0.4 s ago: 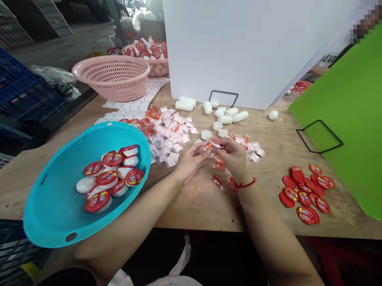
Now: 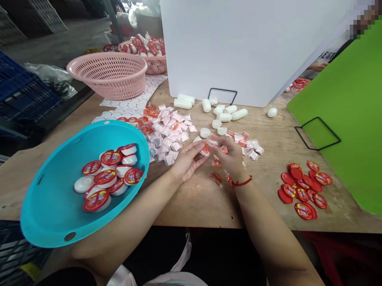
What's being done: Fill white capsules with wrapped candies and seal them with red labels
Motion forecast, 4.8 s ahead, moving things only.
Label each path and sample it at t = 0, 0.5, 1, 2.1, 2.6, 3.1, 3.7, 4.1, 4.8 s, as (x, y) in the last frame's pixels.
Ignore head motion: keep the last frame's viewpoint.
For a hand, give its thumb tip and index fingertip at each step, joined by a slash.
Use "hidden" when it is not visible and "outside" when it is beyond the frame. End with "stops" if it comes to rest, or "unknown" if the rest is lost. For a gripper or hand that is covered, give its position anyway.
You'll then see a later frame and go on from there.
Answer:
white capsule half: (205, 151) (207, 153) (212, 156) (209, 161) (207, 162) (208, 164) (208, 162) (208, 162) (201, 156)
orange wrapped candy: (206, 149) (205, 151) (212, 155) (209, 159) (208, 161) (209, 163) (208, 161) (209, 161) hidden
red and white wrapped candy: hidden (216, 140) (215, 152) (211, 157) (208, 160) (209, 162) (209, 160) (209, 160) hidden
pile of red oval lids: (304, 189) (304, 189) (304, 189) (304, 189) (299, 190) (294, 188) (270, 179) stops
red oval label lid: hidden hidden hidden hidden hidden hidden hidden (270, 154) (204, 156)
left hand: (204, 145)/(204, 142) (207, 152)/(208, 146) (212, 158)/(209, 147) (213, 161)/(211, 154) (214, 161)/(211, 155) (215, 161)/(214, 157) (214, 160)/(212, 153) (214, 161)/(210, 154) (210, 157)/(201, 149)
right hand: (210, 145)/(211, 142) (217, 143)/(219, 141) (216, 155)/(219, 153) (208, 162)/(219, 157) (295, 170)/(311, 167) (298, 162)/(297, 161) (272, 147)/(275, 148) (274, 153)/(272, 156) (205, 155)/(198, 147)

